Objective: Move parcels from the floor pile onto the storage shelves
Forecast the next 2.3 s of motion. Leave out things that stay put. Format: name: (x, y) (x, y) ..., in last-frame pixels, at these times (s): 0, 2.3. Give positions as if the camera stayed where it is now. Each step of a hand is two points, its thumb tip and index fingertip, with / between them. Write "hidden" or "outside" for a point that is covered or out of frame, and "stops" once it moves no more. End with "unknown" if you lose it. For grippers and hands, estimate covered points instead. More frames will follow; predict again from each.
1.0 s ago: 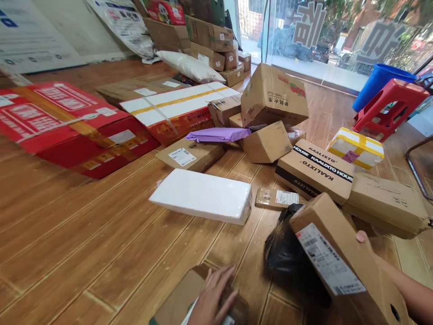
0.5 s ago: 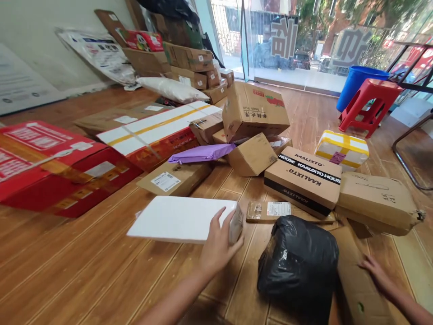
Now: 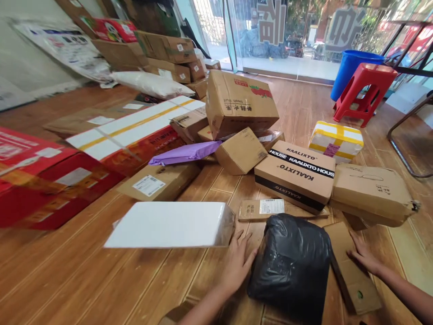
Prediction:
cardboard box with green tape: (179, 316) outside
long cardboard box with shipping label: (352, 267) (345, 258)
left hand: (249, 249)/(250, 237) outside
right hand: (347, 247)/(345, 232) (311, 262)/(303, 246)

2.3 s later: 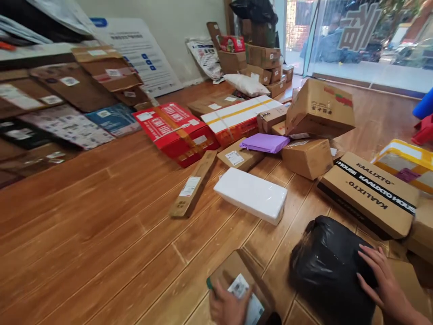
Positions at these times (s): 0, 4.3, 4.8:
cardboard box with green tape: (240, 289) hidden (423, 220)
right hand: (359, 271)/(355, 252) (422, 239)/outside unknown

